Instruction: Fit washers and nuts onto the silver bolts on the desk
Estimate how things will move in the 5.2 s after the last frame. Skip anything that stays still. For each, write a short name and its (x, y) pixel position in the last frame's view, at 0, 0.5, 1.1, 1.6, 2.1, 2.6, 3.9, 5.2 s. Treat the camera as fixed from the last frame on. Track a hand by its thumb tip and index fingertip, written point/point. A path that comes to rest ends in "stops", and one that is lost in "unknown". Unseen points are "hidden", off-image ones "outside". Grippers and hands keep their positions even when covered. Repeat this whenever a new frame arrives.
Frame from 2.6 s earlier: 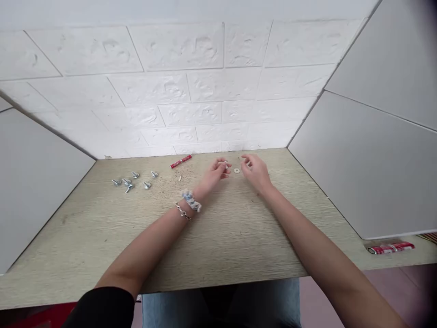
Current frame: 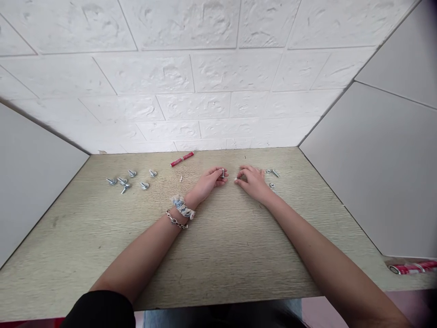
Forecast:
silver bolt: (223, 173) (223, 173) (231, 179) (228, 181) (226, 178) (224, 176) (229, 178) hidden
flat silver washer: (236, 180) (236, 179) (231, 175) (228, 178) (226, 178) (223, 177) (228, 178) hidden
small silver nut: (271, 185) (271, 185) (271, 185) (271, 185) (271, 185) hidden (248, 177) hidden
left hand: (223, 169)/(226, 172) (223, 169)/(226, 172) (235, 180)/(237, 180) (230, 173)/(234, 180) (230, 173)/(234, 181) (223, 168)/(229, 171) (234, 181)/(236, 181) (233, 183)/(234, 190)
right hand: (236, 181)/(237, 180) (236, 181)/(237, 179) (236, 174)/(230, 175) (231, 179)/(223, 179) (229, 182)/(222, 182) (263, 180)/(267, 180) (248, 177)/(247, 180) (232, 181)/(227, 181)

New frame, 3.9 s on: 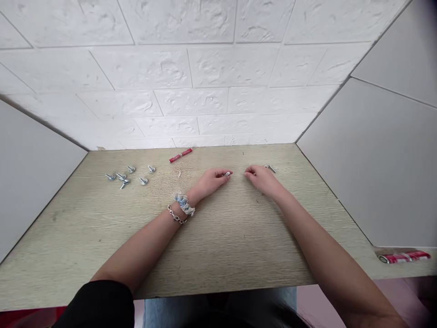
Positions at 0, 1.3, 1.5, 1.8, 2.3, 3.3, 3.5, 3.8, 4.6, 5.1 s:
small silver nut: (246, 173) hidden hidden (230, 176) (231, 176) (228, 171) (228, 171) (228, 173) stops
left hand: (232, 177)/(234, 177) (231, 179)/(232, 186) (232, 178)/(229, 187) (230, 178)/(229, 187) (232, 179)/(233, 187) (230, 176)/(230, 183) (230, 177)/(232, 181) (231, 178)/(234, 181) (231, 180)/(237, 180) (231, 179)/(235, 184)
right hand: (246, 173)/(244, 176) (230, 177)/(225, 177) (230, 176)/(226, 176) (231, 177)/(225, 174) (228, 177)/(232, 180) (232, 174)/(225, 174) (231, 176)/(229, 172) (231, 177)/(226, 175) (230, 177)/(234, 181) (229, 179)/(230, 178)

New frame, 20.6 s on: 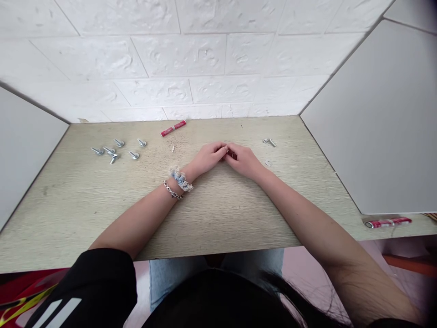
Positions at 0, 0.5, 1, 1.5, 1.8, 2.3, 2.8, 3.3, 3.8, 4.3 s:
left hand: (227, 148)/(232, 153) (227, 148)/(233, 153) (228, 148)/(233, 153) (228, 148)/(233, 152) (228, 148)/(233, 153) (228, 148)/(232, 153) (228, 148)/(233, 153) (229, 148)/(233, 153) (228, 150)/(233, 149) (225, 148)/(229, 138)
right hand: (224, 155)/(223, 157) (225, 155)/(224, 158) (226, 155)/(224, 158) (225, 156)/(224, 157) (226, 156)/(224, 158) (226, 156)/(224, 157) (226, 156)/(224, 158) (227, 155)/(226, 157) (225, 157)/(220, 153) (226, 154)/(219, 149)

